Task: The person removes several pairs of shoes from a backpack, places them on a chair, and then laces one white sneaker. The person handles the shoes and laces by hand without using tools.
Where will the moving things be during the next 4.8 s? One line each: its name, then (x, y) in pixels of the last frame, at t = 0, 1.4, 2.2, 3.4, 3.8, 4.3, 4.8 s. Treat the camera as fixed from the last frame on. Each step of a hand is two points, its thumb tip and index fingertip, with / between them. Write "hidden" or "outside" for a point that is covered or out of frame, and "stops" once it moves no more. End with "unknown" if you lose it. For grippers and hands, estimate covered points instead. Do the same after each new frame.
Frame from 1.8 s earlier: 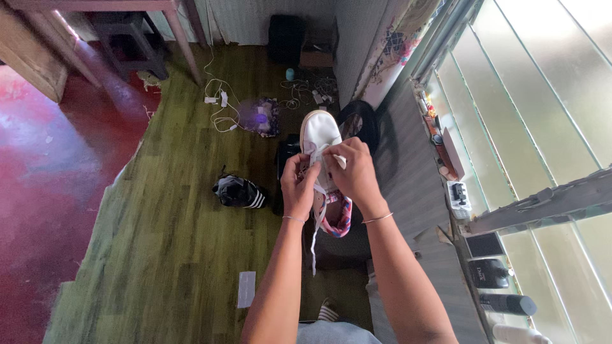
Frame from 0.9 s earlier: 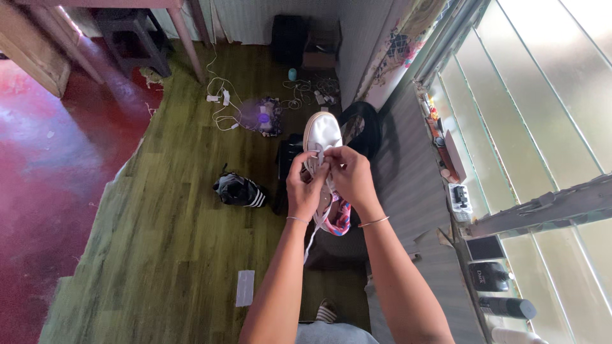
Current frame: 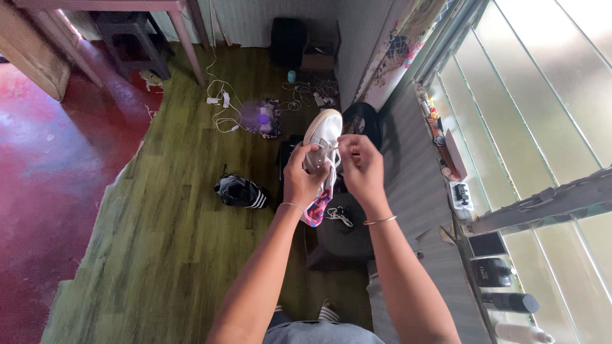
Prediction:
white sneaker with pink patterned lining: (321, 164) (312, 160) (308, 160) (319, 160) (312, 161) (307, 160) (306, 154)
white shoelace: (331, 158) (320, 160) (334, 151) (327, 157) (329, 160) (340, 147) (327, 154)
left hand: (328, 164)/(317, 149) (319, 162)/(311, 144) (312, 159)/(306, 145) (329, 163)/(323, 147) (318, 163)/(312, 147) (311, 160)/(305, 146) (310, 152)/(301, 135)
right hand: (342, 148)/(342, 146) (321, 155)/(323, 151) (400, 141)/(402, 141) (329, 158)/(331, 153) (343, 148)/(345, 147) (386, 141)/(389, 139) (369, 171)/(369, 171)

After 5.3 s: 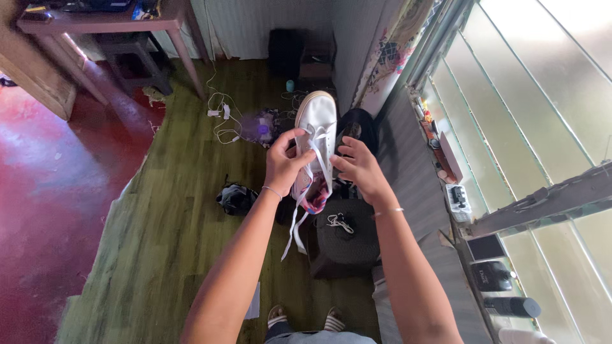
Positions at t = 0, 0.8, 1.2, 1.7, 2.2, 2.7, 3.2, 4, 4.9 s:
white sneaker with pink patterned lining: (316, 151) (344, 147) (353, 143) (345, 127) (320, 128) (312, 135) (299, 144) (264, 141) (309, 176)
white shoelace: (312, 177) (328, 173) (333, 168) (335, 161) (315, 166) (316, 166) (342, 153) (334, 162) (317, 165)
left hand: (313, 155)/(305, 133) (322, 158)/(318, 148) (327, 158)/(324, 142) (339, 165)/(335, 161) (326, 147)/(304, 112) (318, 137)/(303, 126) (306, 135)/(287, 122) (273, 135)/(252, 122) (314, 167)/(308, 168)
right hand: (335, 159)/(345, 141) (341, 160)/(360, 145) (350, 153)/(372, 139) (335, 138)/(352, 126) (316, 146)/(324, 132) (322, 151)/(325, 151) (366, 167)/(363, 166) (404, 191)/(401, 196) (332, 139)/(330, 125)

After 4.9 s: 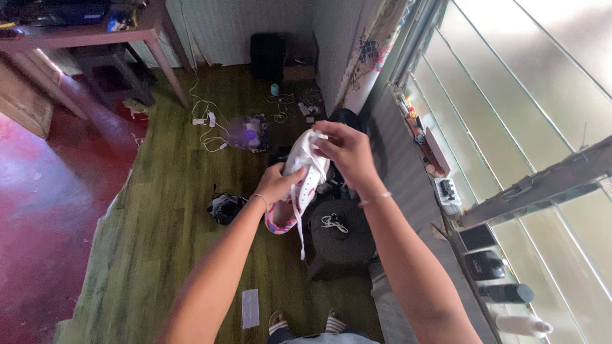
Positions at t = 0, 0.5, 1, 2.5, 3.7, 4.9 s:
white sneaker with pink patterned lining: (300, 180) (306, 197) (303, 190) (304, 156) (302, 129) (302, 139)
white shoelace: (306, 167) (311, 181) (308, 178) (304, 151) (304, 131) (312, 159)
left hand: (304, 170)/(298, 171) (314, 180)/(312, 187) (304, 168)/(305, 182) (316, 139)/(298, 143) (308, 117)/(299, 113) (308, 141)/(313, 135)
right hand: (319, 141)/(316, 127) (309, 154)/(300, 144) (327, 188)/(331, 181) (334, 137)/(337, 128) (332, 118)/(318, 117) (326, 143)/(322, 136)

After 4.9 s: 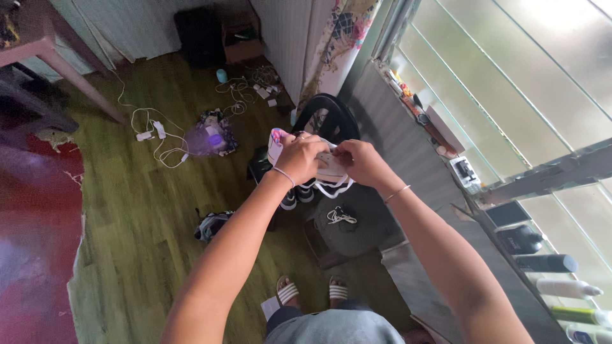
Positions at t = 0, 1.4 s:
white sneaker with pink patterned lining: (314, 162) (369, 147)
white shoelace: (332, 183) (394, 179)
left hand: (322, 164)/(325, 155) (374, 160)/(376, 165)
right hand: (344, 162)/(336, 153) (385, 160)/(378, 155)

